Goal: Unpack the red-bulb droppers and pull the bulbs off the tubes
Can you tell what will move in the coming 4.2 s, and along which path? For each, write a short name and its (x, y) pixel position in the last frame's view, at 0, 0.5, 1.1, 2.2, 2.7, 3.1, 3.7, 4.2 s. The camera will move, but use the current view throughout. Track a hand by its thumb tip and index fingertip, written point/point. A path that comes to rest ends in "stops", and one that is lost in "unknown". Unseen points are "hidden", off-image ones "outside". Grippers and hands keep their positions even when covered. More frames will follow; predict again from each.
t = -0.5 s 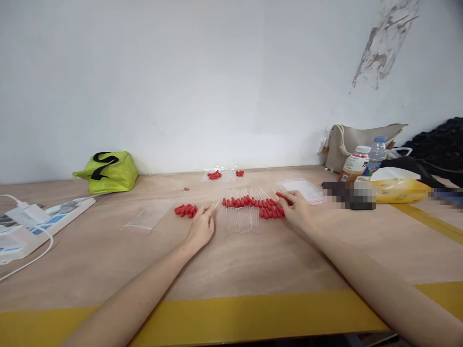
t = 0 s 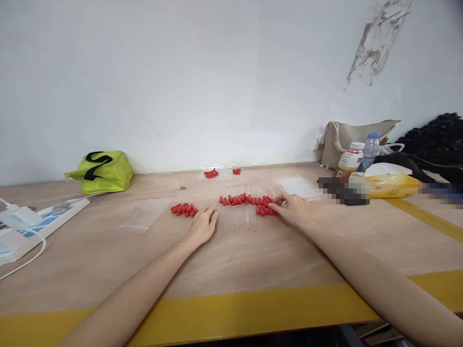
clear dropper with red bulb: hidden (284, 193) (276, 190) (239, 223) (240, 224) (259, 197) (274, 201) hidden
left hand: (216, 213)/(219, 208) (210, 214)/(215, 214) (213, 216)/(215, 211) (231, 223)/(233, 225) (231, 224)/(234, 227) (209, 214)/(214, 211) (216, 214)/(216, 211) (210, 216)/(214, 212)
right hand: (271, 204)/(275, 204) (276, 195)/(282, 201) (272, 191)/(274, 194) (244, 224)/(244, 221) (245, 224)/(246, 223) (265, 200)/(260, 198) (273, 202)/(277, 205) (269, 196)/(275, 199)

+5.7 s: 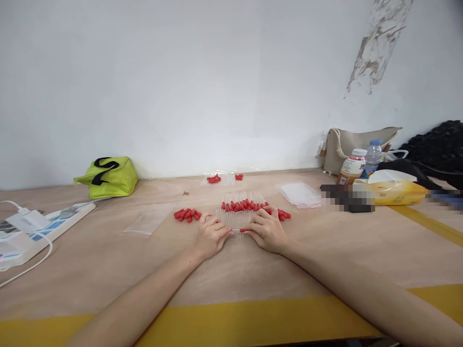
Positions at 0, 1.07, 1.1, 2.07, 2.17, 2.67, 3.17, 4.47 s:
clear dropper with red bulb: (239, 231) (277, 205) (276, 205) hidden hidden hidden hidden hidden
clear dropper with red bulb: hidden hidden hidden hidden (268, 199) (244, 225) (237, 232) (282, 204)
left hand: (231, 232)/(232, 232) (214, 221)/(218, 214) (214, 221)/(217, 213) (212, 221)/(216, 210) (213, 220)/(216, 210) (225, 225)/(227, 211) (231, 232)/(235, 233) (210, 222)/(215, 214)
right hand: (245, 230)/(244, 230) (277, 206)/(282, 207) (276, 206)/(281, 208) unknown

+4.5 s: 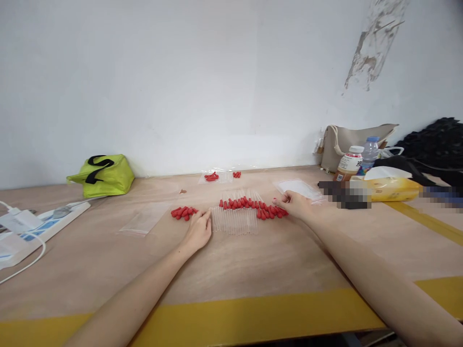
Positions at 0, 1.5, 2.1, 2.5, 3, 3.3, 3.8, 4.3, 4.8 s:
red rubber bulb: hidden (261, 201) (234, 224) (227, 228) (217, 223) (192, 204) (190, 212) hidden hidden
clear dropper tube: hidden (257, 194) (246, 220) (239, 228) (244, 220) (253, 210) (252, 223) (251, 224) hidden
left hand: (208, 220)/(213, 212) (211, 217)/(212, 208) (232, 228)/(234, 219) (227, 228)/(228, 229) (215, 223)/(218, 224) (193, 207)/(197, 202) (201, 214)/(196, 210) (204, 214)/(201, 208) (231, 198)/(225, 200)
right hand: (274, 200)/(284, 203) (258, 193)/(262, 197) (243, 222)/(243, 221) (249, 227)/(245, 227) (257, 220)/(254, 222) (260, 214)/(256, 216) (247, 224)/(250, 220) (249, 219)/(251, 220) (257, 214)/(256, 218)

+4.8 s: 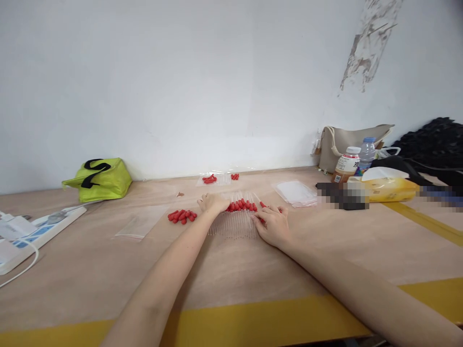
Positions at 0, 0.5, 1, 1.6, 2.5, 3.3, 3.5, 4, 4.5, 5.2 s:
red rubber bulb: (221, 206) (217, 206) (224, 227) (225, 230) (194, 209) hidden hidden hidden hidden hidden
clear dropper tube: hidden (222, 198) (236, 227) (236, 230) (248, 213) (249, 225) hidden hidden hidden hidden
red rubber bulb: hidden hidden hidden hidden hidden hidden hidden (226, 203) (220, 226) (228, 231)
clear dropper tube: hidden hidden hidden hidden hidden hidden hidden hidden (235, 221) (237, 231)
left hand: (229, 201)/(223, 203) (218, 207)/(217, 209) (219, 227)/(219, 230) (225, 231)/(227, 231) (193, 212)/(197, 205) (207, 219)/(207, 217) (224, 216)/(221, 212) (232, 205)/(227, 206) (215, 230)/(216, 229) (229, 233)/(232, 230)
right hand: (255, 217)/(254, 221) (253, 218)/(252, 211) (242, 230)/(238, 224) (242, 230)/(237, 228) (251, 214)/(247, 216) (241, 230)/(245, 215) (252, 213)/(252, 209) (255, 214)/(249, 212) (245, 227)/(243, 206) (242, 230)/(240, 230)

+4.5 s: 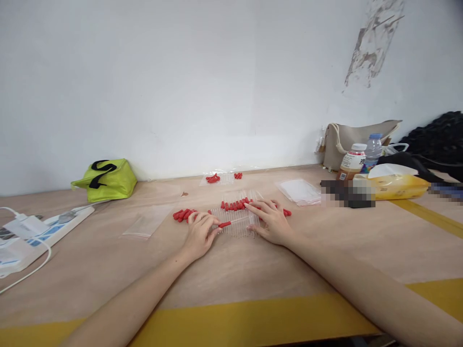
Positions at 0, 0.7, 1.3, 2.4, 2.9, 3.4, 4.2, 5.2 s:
red rubber bulb: (224, 225) (232, 229) (231, 233) (181, 212) hidden hidden hidden hidden
clear dropper tube: (239, 220) (242, 229) (242, 232) (258, 219) hidden hidden hidden hidden
red rubber bulb: hidden hidden hidden hidden hidden (235, 203) (225, 223) (231, 232)
clear dropper tube: hidden hidden hidden hidden hidden hidden (240, 220) (241, 232)
left hand: (220, 228)/(220, 227) (233, 231)/(236, 228) (231, 233)/(231, 236) (190, 209)/(187, 208) (229, 211)/(228, 208) (245, 207)/(238, 205) (220, 225)/(221, 223) (228, 231)/(230, 235)
right hand: (249, 226)/(247, 205) (247, 228)/(244, 228) (248, 231)/(247, 233) (260, 215)/(258, 216) (252, 239)/(252, 217) (255, 238)/(253, 217) (244, 225)/(240, 215) (246, 230)/(245, 232)

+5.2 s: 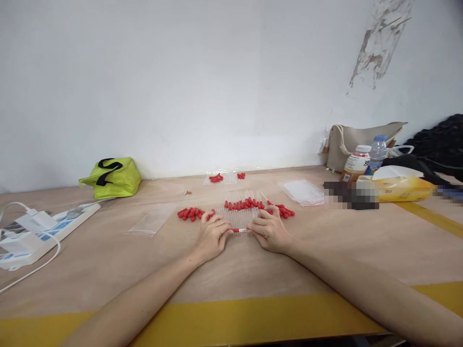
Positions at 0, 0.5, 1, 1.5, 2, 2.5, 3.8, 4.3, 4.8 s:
red rubber bulb: (235, 230) (217, 221) (189, 204) (195, 215) hidden hidden hidden hidden hidden
clear dropper tube: (245, 230) (253, 218) (253, 209) (251, 220) (249, 222) hidden hidden hidden hidden
red rubber bulb: hidden hidden hidden hidden hidden (225, 205) (233, 227) (234, 232) (196, 203)
clear dropper tube: hidden hidden hidden hidden hidden hidden (244, 227) (244, 232) (256, 210)
left hand: (232, 229)/(234, 233) (217, 223)/(221, 225) (187, 206)/(187, 199) (204, 213)/(203, 213) (213, 209)/(210, 210) (228, 201)/(220, 205) (234, 230)/(237, 223) (232, 231)/(234, 234) (196, 206)/(200, 200)
right hand: (250, 229)/(248, 230) (260, 220)/(258, 222) (256, 209)/(254, 210) (244, 226)/(247, 218) (250, 218)/(253, 214) (250, 224)/(247, 222) (248, 227)/(243, 225) (248, 231)/(246, 232) (260, 211)/(257, 212)

